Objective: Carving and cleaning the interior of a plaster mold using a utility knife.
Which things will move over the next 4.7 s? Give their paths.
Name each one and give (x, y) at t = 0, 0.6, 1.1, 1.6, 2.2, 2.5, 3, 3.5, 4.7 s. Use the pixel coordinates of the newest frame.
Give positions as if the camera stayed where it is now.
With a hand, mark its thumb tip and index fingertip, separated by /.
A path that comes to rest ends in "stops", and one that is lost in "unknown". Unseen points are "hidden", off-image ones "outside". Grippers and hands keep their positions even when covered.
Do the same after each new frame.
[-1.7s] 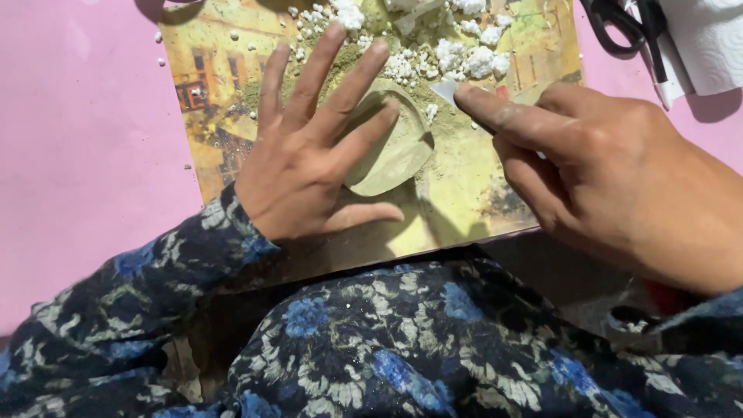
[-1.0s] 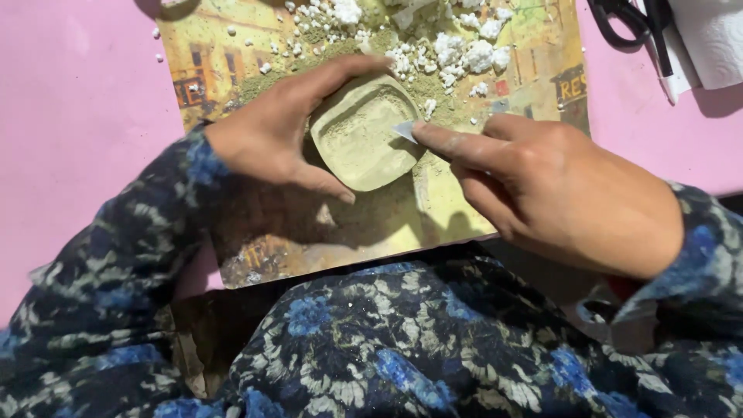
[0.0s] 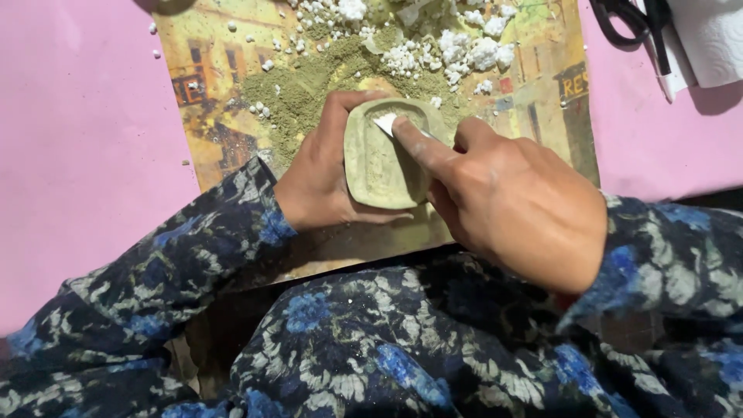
pale green plaster mold: (387, 154) (390, 157) (390, 145) (388, 144) (387, 142) (387, 141) (388, 141) (391, 157) (378, 135)
red utility knife: (425, 140) (430, 161) (429, 158) (430, 167) (427, 172) (424, 157) (436, 186) (519, 163) (493, 163)
left hand: (407, 216)/(378, 100) (407, 214)/(376, 101) (406, 201)/(374, 93) (404, 203)/(372, 93) (404, 198)/(371, 91) (404, 196)/(371, 92) (405, 203)/(372, 89) (402, 216)/(358, 142) (342, 194)/(397, 72)
right hand: (439, 190)/(393, 118) (435, 210)/(402, 138) (429, 203)/(399, 126) (435, 205)/(397, 128) (440, 209)/(400, 125) (437, 183)/(409, 110) (442, 221)/(407, 143) (534, 192)/(509, 132) (494, 205)/(443, 157)

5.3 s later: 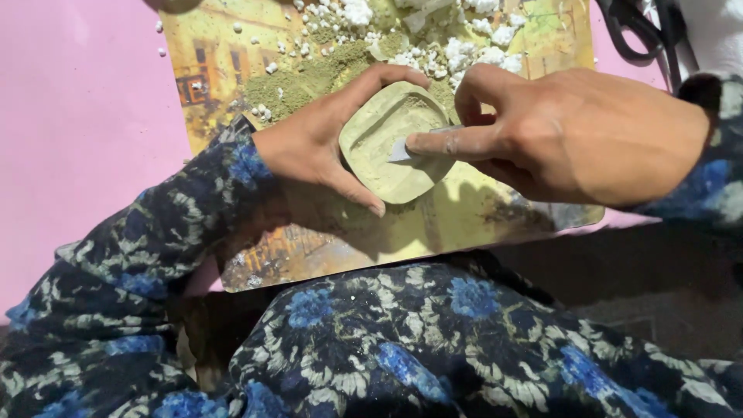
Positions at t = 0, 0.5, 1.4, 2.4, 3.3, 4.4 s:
pale green plaster mold: (396, 139) (398, 142) (404, 140) (408, 142) (391, 103) (397, 75)
red utility knife: (470, 124) (450, 123) (448, 141) (482, 136) (527, 106) (553, 124)
left hand: (377, 214)/(422, 84) (380, 218)/(426, 87) (394, 215)/(424, 84) (395, 215)/(430, 85) (363, 89)/(426, 56) (377, 65)/(438, 16)
right hand: (512, 167)/(415, 137) (465, 166)/(384, 147) (474, 180)/(398, 151) (491, 176)/(410, 160) (529, 136)/(517, 79) (421, 148)/(421, 121)

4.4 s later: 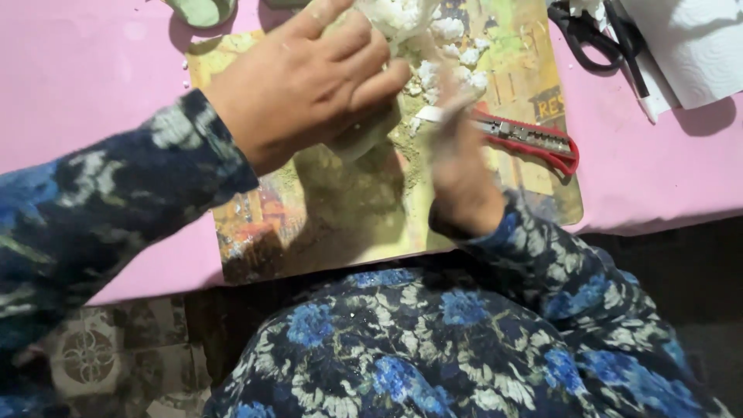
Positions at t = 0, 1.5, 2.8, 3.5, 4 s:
pale green plaster mold: (366, 99) (368, 156) (351, 162) (323, 105) (321, 107)
left hand: (349, 91)/(395, 49) (383, 222)/(337, 124) (372, 212)/(313, 123) (327, 117)/(325, 70) (308, 104)/(323, 55)
right hand: (397, 165)/(395, 141) (361, 212)/(360, 90) (392, 200)/(406, 81) (418, 131)/(417, 55) (373, 156)/(362, 60)

